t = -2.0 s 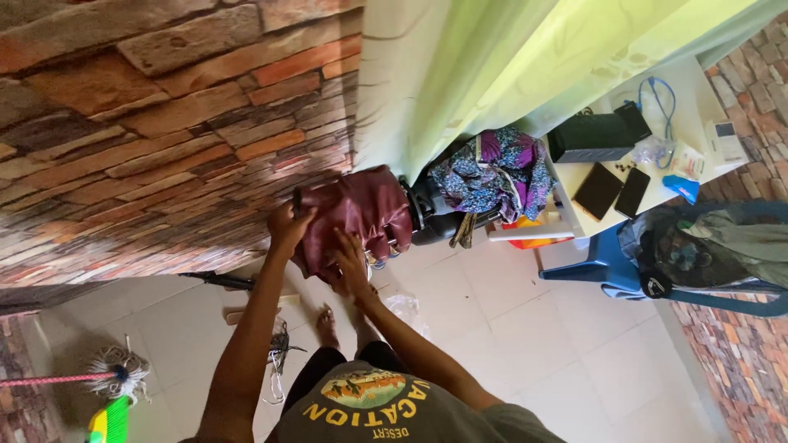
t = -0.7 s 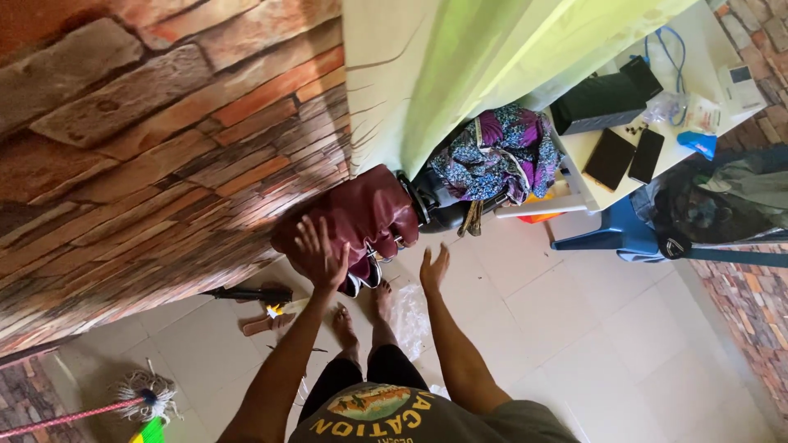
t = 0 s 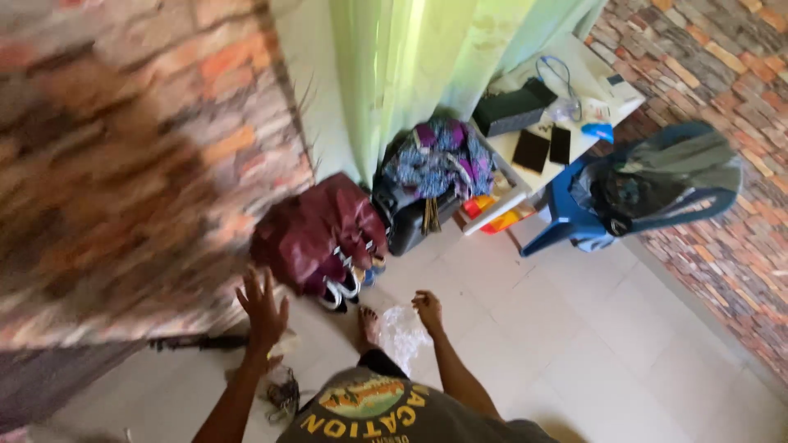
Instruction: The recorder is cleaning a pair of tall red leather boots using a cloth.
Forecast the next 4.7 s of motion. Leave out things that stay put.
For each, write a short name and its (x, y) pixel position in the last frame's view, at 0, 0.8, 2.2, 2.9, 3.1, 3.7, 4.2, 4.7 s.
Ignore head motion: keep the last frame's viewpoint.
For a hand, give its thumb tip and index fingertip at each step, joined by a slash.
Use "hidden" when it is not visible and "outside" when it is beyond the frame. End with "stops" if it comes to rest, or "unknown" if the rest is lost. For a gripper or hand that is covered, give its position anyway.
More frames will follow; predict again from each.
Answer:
left hand: (289, 294)/(265, 268) outside outside outside outside (217, 428)/(213, 415) (286, 272)/(286, 272) (291, 259)/(272, 253)
right hand: (417, 297)/(417, 290) (475, 397)/(471, 386) outside outside outside (407, 380)/(402, 369) (341, 315)/(338, 306) (331, 247)/(326, 243)

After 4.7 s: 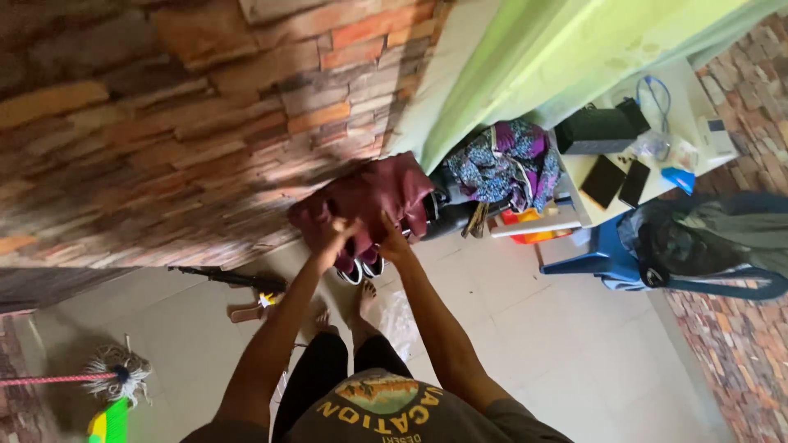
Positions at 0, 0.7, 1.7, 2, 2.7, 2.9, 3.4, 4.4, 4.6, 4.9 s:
tall red leather boot: (379, 197) (456, 146) (386, 179) (375, 196) (358, 200) (355, 204) (346, 210) (348, 216) stops
tall red leather boot: (326, 221) (362, 190) hidden hidden hidden hidden hidden hidden hidden hidden
left hand: (350, 219)/(331, 207) (374, 194)/(378, 167) (359, 164)/(360, 154) (335, 184)/(336, 181) (341, 171)/(345, 149) (328, 184)/(332, 167) (299, 224)/(264, 225) (290, 234)/(283, 228) (293, 235)/(290, 220) (282, 225)/(285, 209)
right hand: (386, 216)/(380, 210) (475, 177)/(466, 167) (388, 218)/(384, 217) (402, 232)/(418, 229) (414, 222)/(417, 222) (414, 224)/(418, 228) (393, 241)/(395, 240) (391, 236)/(426, 216) stops

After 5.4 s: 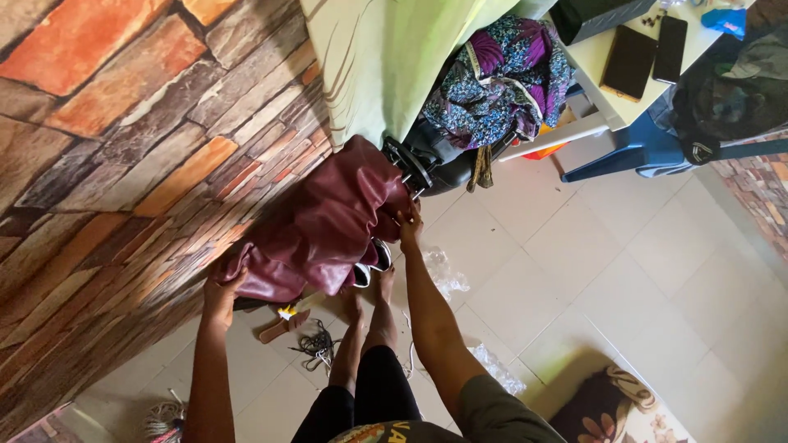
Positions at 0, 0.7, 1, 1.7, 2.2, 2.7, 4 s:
tall red leather boot: (326, 219) (335, 218) (339, 219) (344, 215) (352, 212) (356, 210) (331, 210)
left hand: (247, 270)/(234, 253) (254, 262)/(235, 249) (271, 252)/(218, 260) (295, 224)/(272, 216) (308, 207)/(300, 205) (310, 204)/(302, 184) (283, 203)/(278, 185)
right hand: (398, 213)/(411, 198) (392, 215)/(404, 196) (390, 212)/(408, 195) (408, 202)/(411, 201) (387, 234)/(383, 227) (394, 230)/(391, 221) (341, 231)/(347, 211)

